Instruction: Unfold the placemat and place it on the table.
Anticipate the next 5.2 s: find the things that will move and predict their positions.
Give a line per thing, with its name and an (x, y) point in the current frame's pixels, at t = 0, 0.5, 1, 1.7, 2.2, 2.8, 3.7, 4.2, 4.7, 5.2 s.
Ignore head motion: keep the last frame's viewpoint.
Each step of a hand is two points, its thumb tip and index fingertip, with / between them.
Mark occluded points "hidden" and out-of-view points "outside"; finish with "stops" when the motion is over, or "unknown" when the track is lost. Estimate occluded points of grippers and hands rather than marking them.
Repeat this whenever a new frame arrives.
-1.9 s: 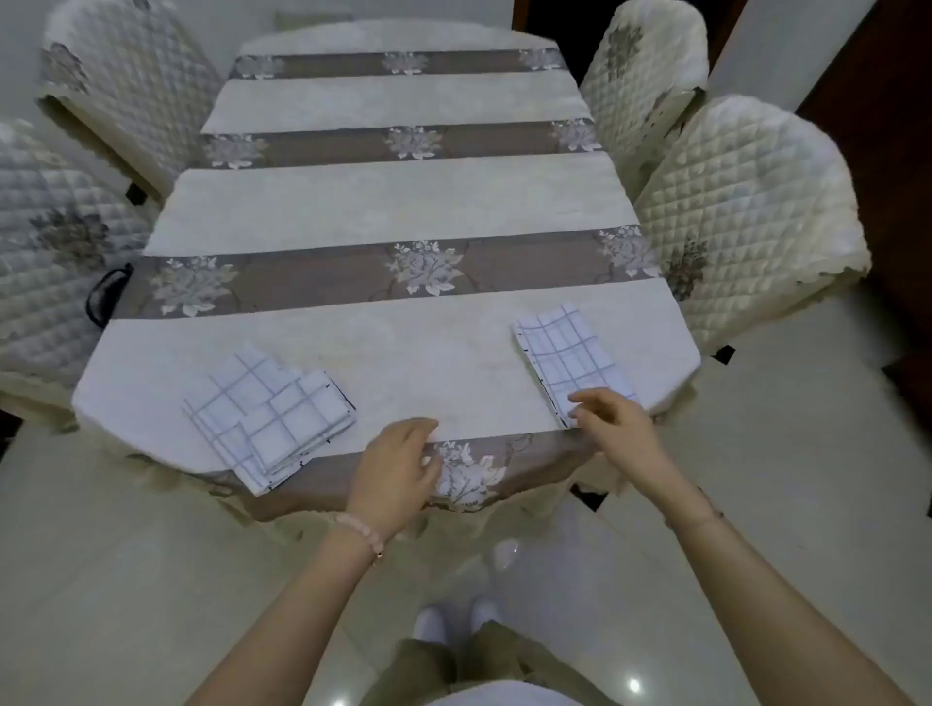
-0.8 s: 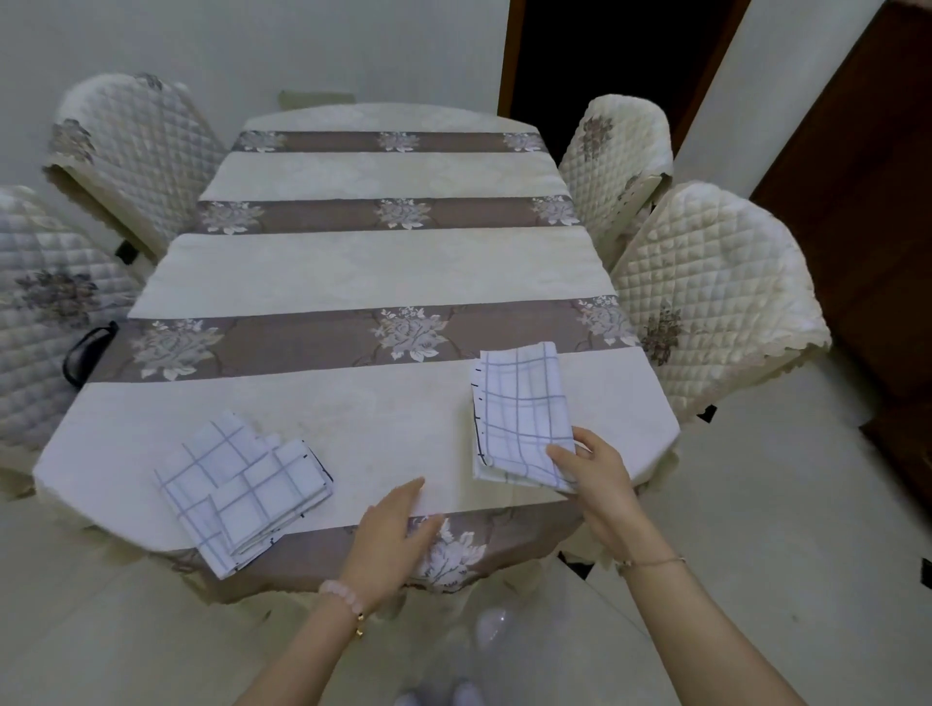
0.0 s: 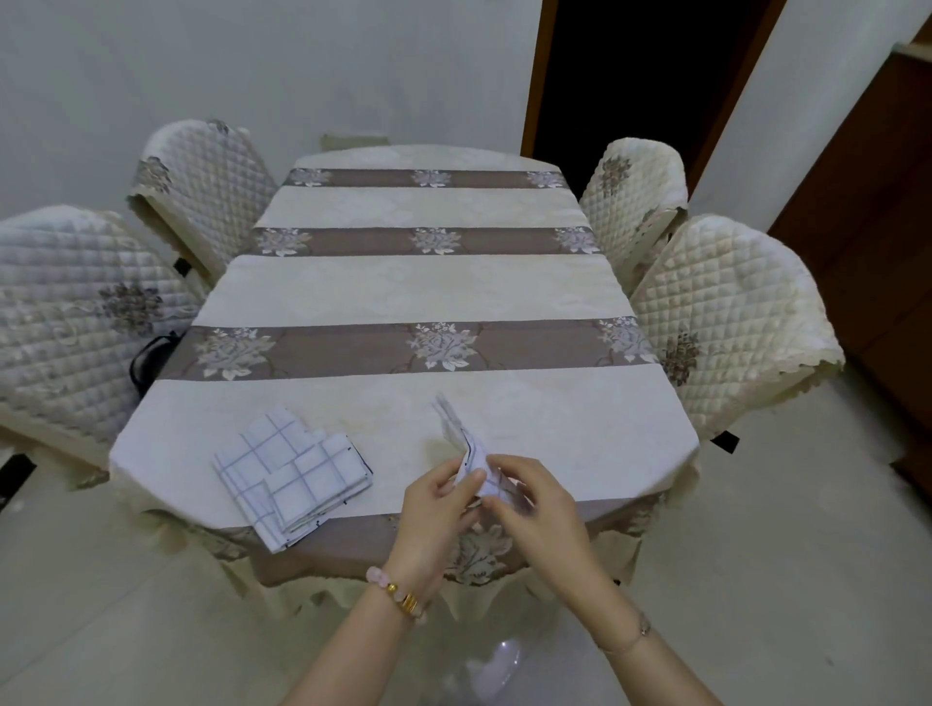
white grid-pattern placemat: (473, 451) (466, 444) (481, 483) (475, 511) (497, 496) (483, 491) (465, 478) (460, 485) (458, 497) (439, 501)
left hand: (482, 473)/(493, 462) (483, 465)/(490, 479) (390, 503)/(390, 505) (389, 507)/(399, 513) (422, 491)/(428, 496) (448, 476)/(446, 490) (431, 536)/(420, 533) (393, 504)/(394, 488) (381, 491)/(369, 486) (516, 481)/(501, 482)
right hand: (485, 492)/(487, 457) (496, 477)/(497, 486) (551, 512)/(552, 494) (557, 532)/(547, 523) (574, 453)/(580, 433) (486, 455)/(486, 468) (522, 582)/(516, 565) (563, 476)/(553, 473) (552, 491)/(547, 496) (510, 522)/(539, 535)

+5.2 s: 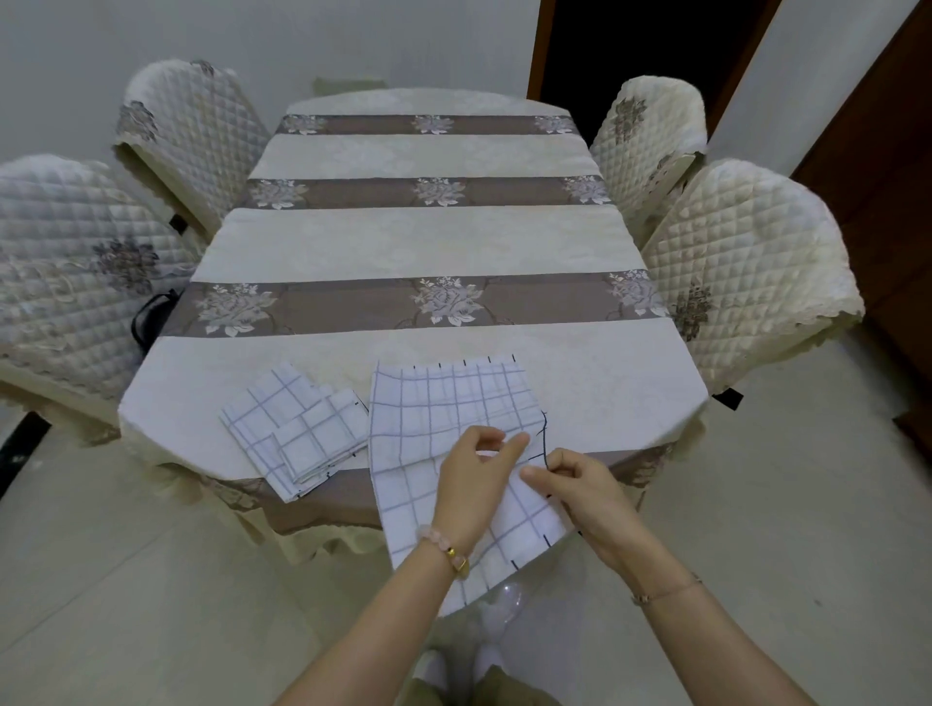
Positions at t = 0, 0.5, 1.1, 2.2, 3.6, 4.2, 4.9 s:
white grid-pattern placemat: (449, 451) (479, 480) (417, 457) (487, 454) outside outside (888, 154)
left hand: (526, 431)/(511, 433) (413, 416)/(418, 418) (251, 516)/(262, 505) (324, 379)/(330, 389) outside outside (826, 110)/(832, 106)
right hand: (519, 471)/(548, 483) (551, 451)/(570, 468) (585, 468)/(583, 458) (702, 426)/(695, 420) outside outside (926, 127)/(920, 131)

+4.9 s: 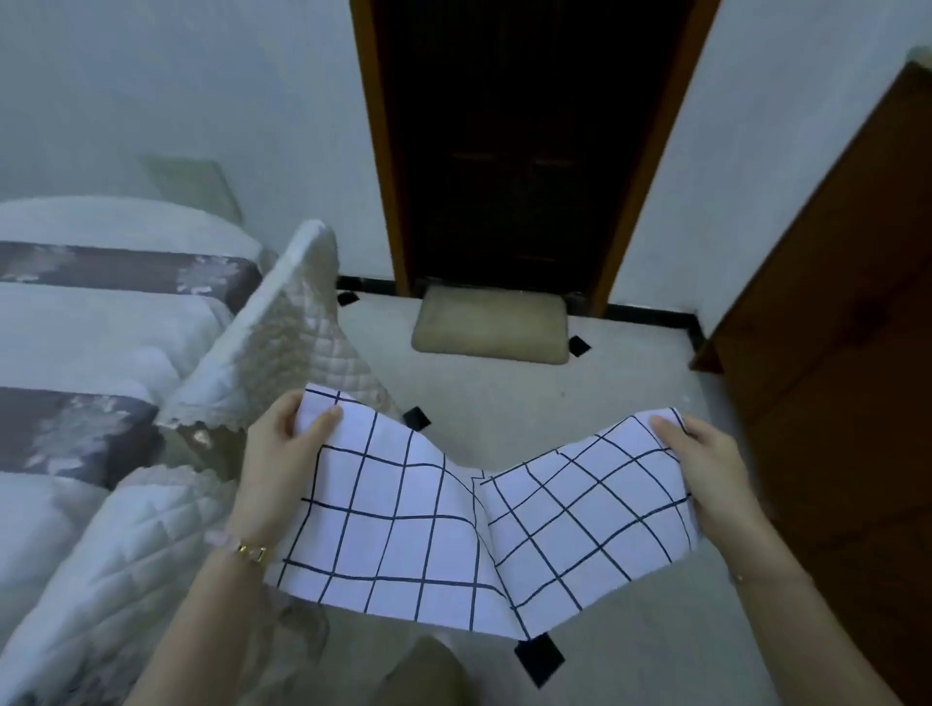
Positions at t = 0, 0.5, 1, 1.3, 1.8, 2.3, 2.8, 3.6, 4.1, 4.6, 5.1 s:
white grid-pattern placemat: (481, 517) (331, 287) (134, 227) (108, 249) (113, 326) (114, 337) (102, 338) stops
left hand: (339, 404)/(343, 401) (152, 205)/(151, 194) outside outside (4, 404)/outside (4, 426)/outside (77, 371)/(61, 361) (81, 351)/(24, 346) (131, 334)/(105, 359) (85, 349)/(67, 348) (360, 498)/(352, 488)
right hand: (652, 425)/(640, 430) (426, 172)/(414, 173) (199, 100)/(198, 110) (153, 139)/(162, 148) (184, 251)/(203, 256) (186, 251)/(202, 253) (186, 255)/(176, 251) (179, 278)/(155, 276) (145, 275)/(126, 274) (122, 290)/(114, 300) (185, 463)/(211, 451)

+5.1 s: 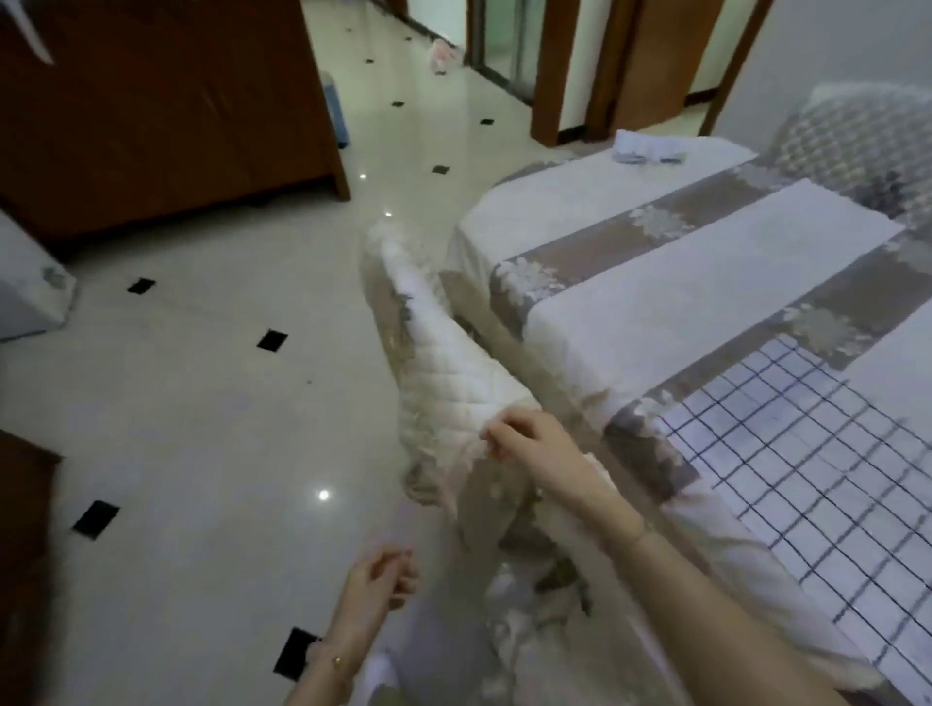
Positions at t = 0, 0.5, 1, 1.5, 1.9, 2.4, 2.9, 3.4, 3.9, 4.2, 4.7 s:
left hand: (396, 567)/(409, 569) (174, 646)/(183, 654) (179, 436)/(189, 442) unknown
right hand: (479, 431)/(474, 454) (368, 555)/(363, 568) (333, 418)/(333, 427) unknown

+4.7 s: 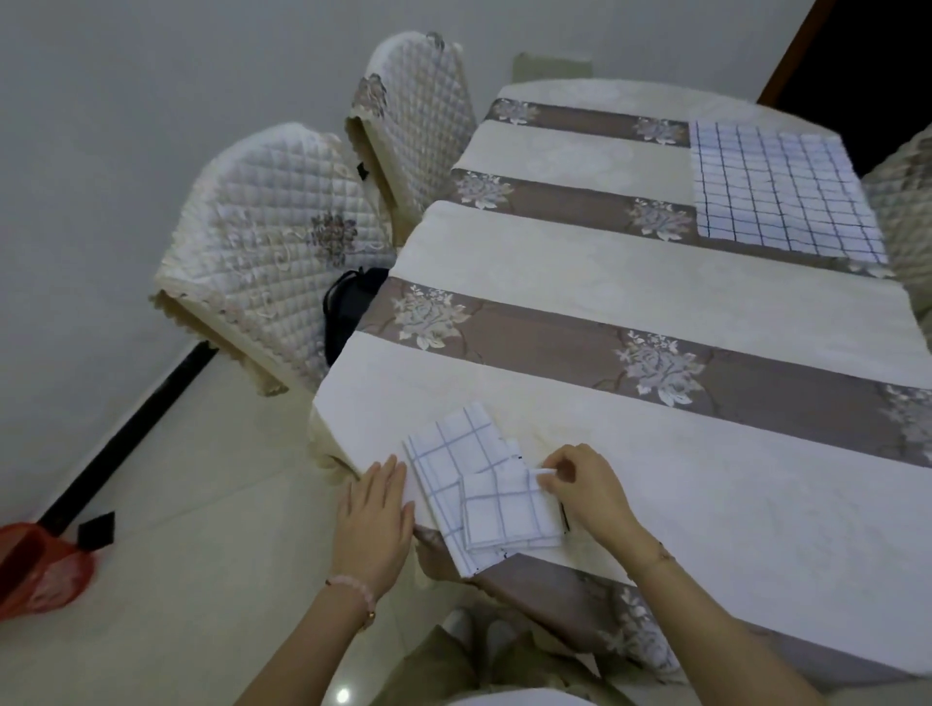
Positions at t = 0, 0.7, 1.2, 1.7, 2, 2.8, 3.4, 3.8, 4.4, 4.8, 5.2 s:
white grid-pattern placemat: (511, 505) (538, 462) (583, 471) (568, 448) (562, 474) (621, 464) (612, 487) (601, 523) (668, 518) (602, 496) (598, 510)
left hand: (407, 493)/(401, 492) (447, 442)/(453, 430) (536, 447)/(548, 447) (567, 438)/(572, 428) (520, 410)/(528, 411) (634, 486)/(630, 455) (598, 462)/(614, 470) (538, 390)/(540, 394) (582, 460)/(580, 469) (583, 428)/(583, 439) (604, 442)/(595, 432)
right hand: (542, 476)/(545, 472) (588, 453)/(588, 455) (627, 466)/(628, 456) (556, 466)/(566, 428) (625, 456)/(619, 475) (631, 458)/(616, 468) (629, 457)/(614, 462) (678, 447)/(668, 448) (735, 453)/(720, 443) (603, 458)/(604, 439) (599, 471)/(596, 464)

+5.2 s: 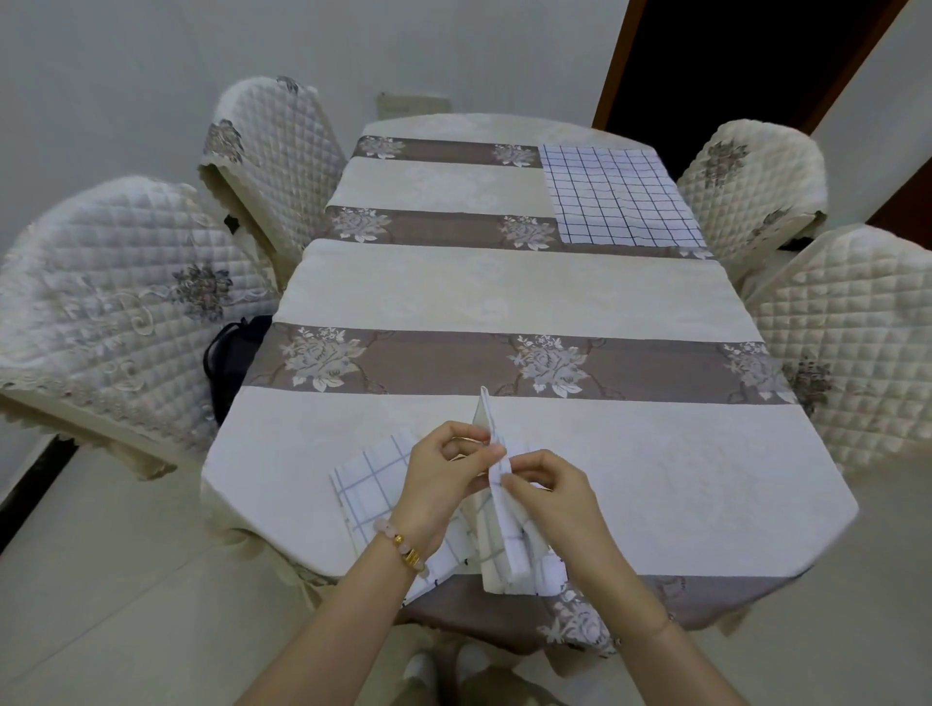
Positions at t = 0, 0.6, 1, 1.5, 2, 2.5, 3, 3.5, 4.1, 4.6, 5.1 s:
white grid-pattern placemat: (507, 509) (489, 505) (500, 469) (473, 470) (457, 472) (508, 471) (464, 437) (474, 436) (460, 447) (321, 471) outside
left hand: (502, 444)/(493, 436) (437, 412)/(438, 418) (438, 357)/(435, 363) (403, 385)/(405, 389) (574, 502)/(566, 450) (475, 404)/(474, 410) (357, 325)/(352, 331) (356, 356)/(352, 361) (320, 361)/(317, 365) (4, 492)/(27, 487) outside
right hand: (504, 472)/(500, 466) (570, 465)/(563, 447) (622, 386)/(618, 376) (586, 456)/(581, 463) (576, 475)/(579, 500) (611, 451)/(599, 453) (628, 378)/(624, 383) (597, 431)/(602, 434) (601, 433)/(595, 429) (467, 359)/(458, 355) (149, 539)/(168, 546)

